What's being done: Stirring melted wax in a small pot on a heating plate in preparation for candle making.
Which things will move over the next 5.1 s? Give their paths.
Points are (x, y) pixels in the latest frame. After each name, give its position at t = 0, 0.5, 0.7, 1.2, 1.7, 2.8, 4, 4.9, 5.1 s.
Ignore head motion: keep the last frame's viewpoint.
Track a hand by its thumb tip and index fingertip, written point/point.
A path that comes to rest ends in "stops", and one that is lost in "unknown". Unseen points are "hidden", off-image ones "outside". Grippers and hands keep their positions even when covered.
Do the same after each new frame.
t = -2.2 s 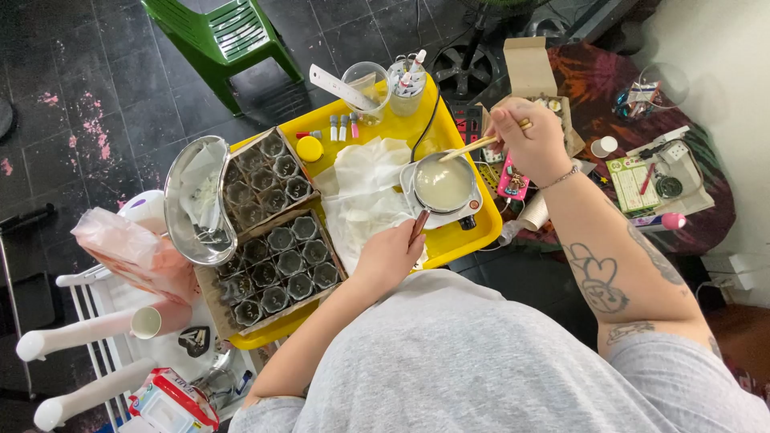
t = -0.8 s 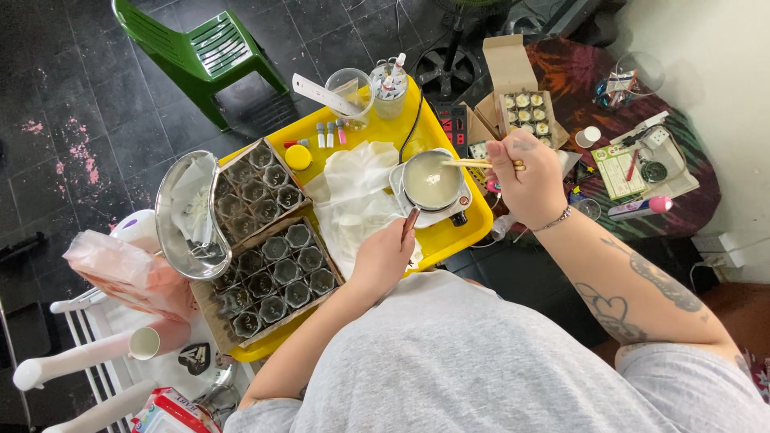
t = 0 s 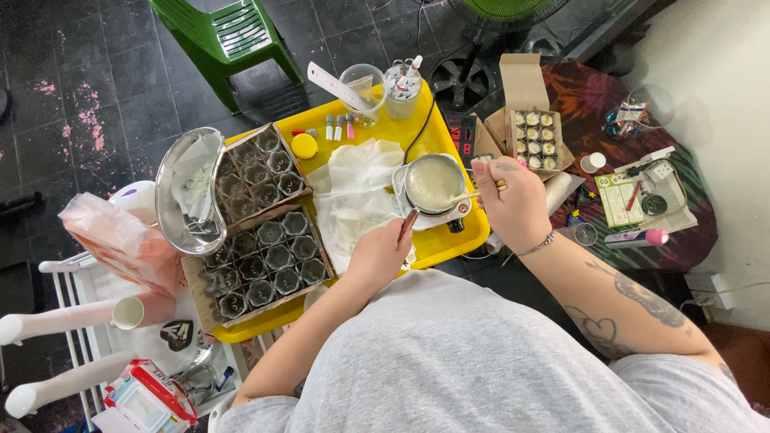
pair of wooden chopsticks: (475, 194) (468, 169) (441, 171) (444, 213) (454, 168) (453, 202) (463, 202) (459, 184) (468, 199)
right hand: (474, 167)/(484, 191) (475, 145)/(484, 166) (436, 159)/(449, 167) (451, 235)/(461, 229) (460, 168)/(463, 168) (458, 204)/(460, 204) (468, 197)/(474, 201) (461, 197)/(461, 197) (469, 197)/(477, 203)

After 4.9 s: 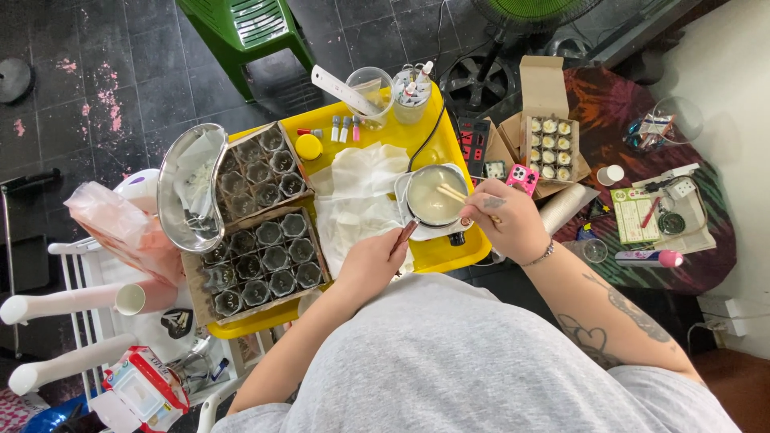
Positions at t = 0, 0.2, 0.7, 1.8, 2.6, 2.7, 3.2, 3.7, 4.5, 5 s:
pair of wooden chopsticks: (462, 198) (471, 213) (476, 201) (457, 207) (453, 216) (462, 220) (451, 210) (446, 209) (462, 200) (453, 200)
right hand: (464, 211)/(464, 211) (472, 212)/(480, 218) (477, 203)/(485, 204) (461, 216)/(463, 215) (449, 230)/(461, 227) (460, 227)/(470, 228) (454, 222)/(457, 223) (445, 227)/(452, 217) (457, 213)/(468, 200) (454, 215)/(461, 206)

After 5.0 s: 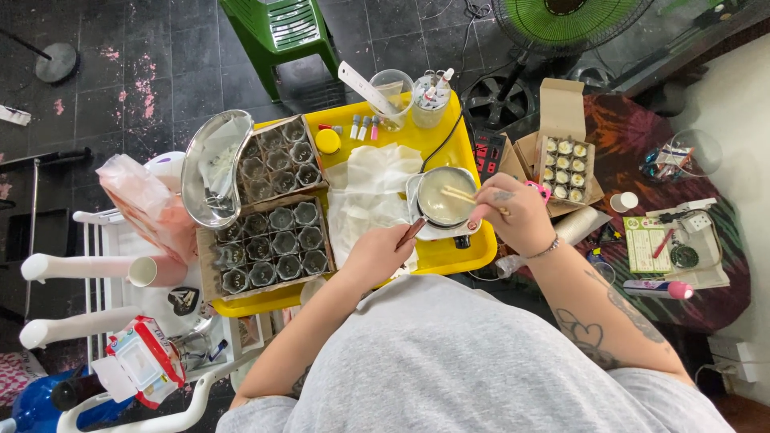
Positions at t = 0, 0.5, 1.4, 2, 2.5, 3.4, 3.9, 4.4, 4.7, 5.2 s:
pair of wooden chopsticks: (468, 198) (461, 207) (476, 191) (471, 188) (452, 201) (478, 193) (461, 197) (465, 213) (465, 189) (455, 203)
right hand: (468, 213)/(476, 204) (465, 226)/(471, 216) (471, 193)/(483, 193) (467, 190)/(478, 189) (454, 206)/(463, 205) (476, 183)/(488, 191) (460, 197)/(469, 199) (463, 204)/(475, 211) (466, 189)/(477, 192) (457, 205)/(466, 205)

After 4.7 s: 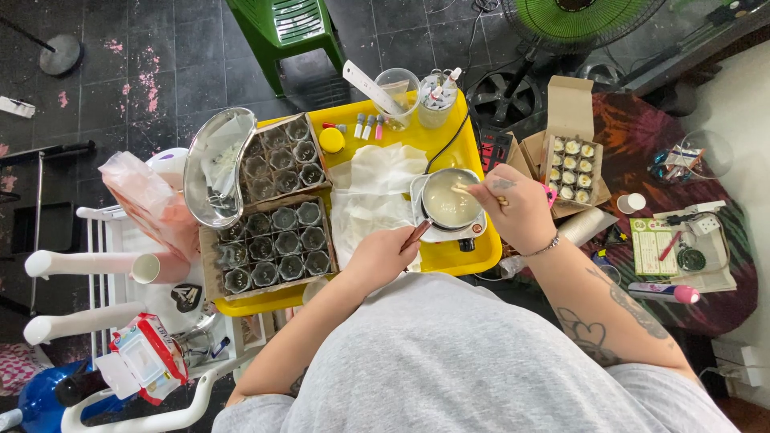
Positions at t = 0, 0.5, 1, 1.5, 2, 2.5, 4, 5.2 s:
pair of wooden chopsticks: (469, 191) (459, 205) (467, 214) (487, 196) (459, 186) (463, 214) (465, 210) (467, 184)
right hand: (470, 191)/(481, 194) (461, 206)/(471, 207) (462, 209)/(477, 214) (489, 184)/(502, 193) (463, 187)/(472, 186) (455, 205)/(469, 207) (452, 196)/(464, 196) (461, 176)/(474, 179)

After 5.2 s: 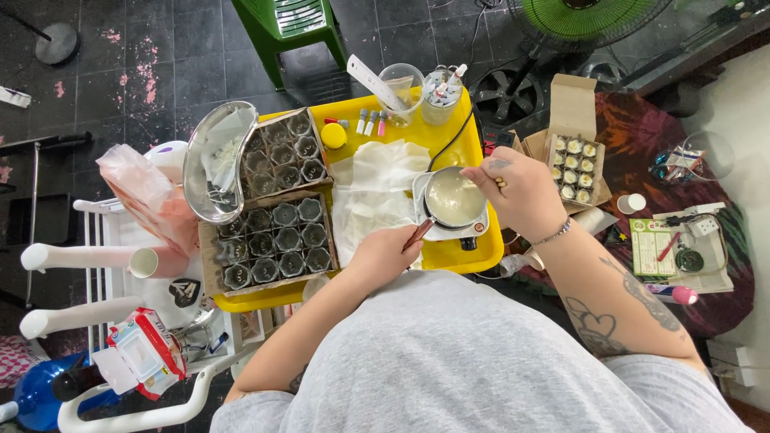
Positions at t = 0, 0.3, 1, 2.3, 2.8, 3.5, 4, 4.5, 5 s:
pair of wooden chopsticks: (470, 183) (459, 208) (459, 202) (457, 207) (476, 204) (476, 203) (465, 187) (457, 209) (477, 202)
right hand: (464, 175)/(477, 178) (451, 202)/(468, 204) (454, 193)/(467, 197) (454, 201)/(465, 207) (468, 190)/(478, 196) (471, 189)/(481, 195) (467, 188)/(473, 187) (455, 204)/(468, 208) (466, 192)/(478, 198)

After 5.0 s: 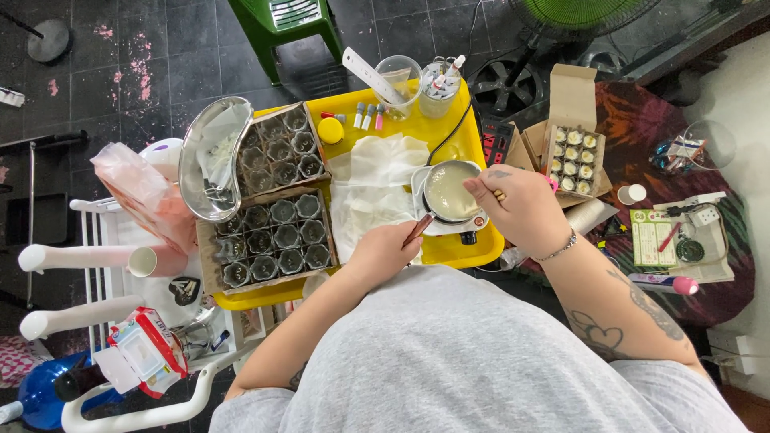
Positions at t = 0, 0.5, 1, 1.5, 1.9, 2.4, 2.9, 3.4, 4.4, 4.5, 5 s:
pair of wooden chopsticks: (476, 197) (463, 190) (460, 184) (460, 204) (474, 193) (458, 184) (458, 205) (473, 203) (465, 184) (469, 191) (463, 185)
right hand: (466, 187)/(478, 193) (459, 190)/(469, 188) (462, 185)/(469, 186) (458, 194)/(467, 202) (463, 189)/(471, 187) (462, 191)/(469, 190) (458, 200)/(469, 205) (464, 192)/(479, 200) (466, 195)/(469, 193) (464, 193)/(476, 195) (458, 203)/(471, 198)

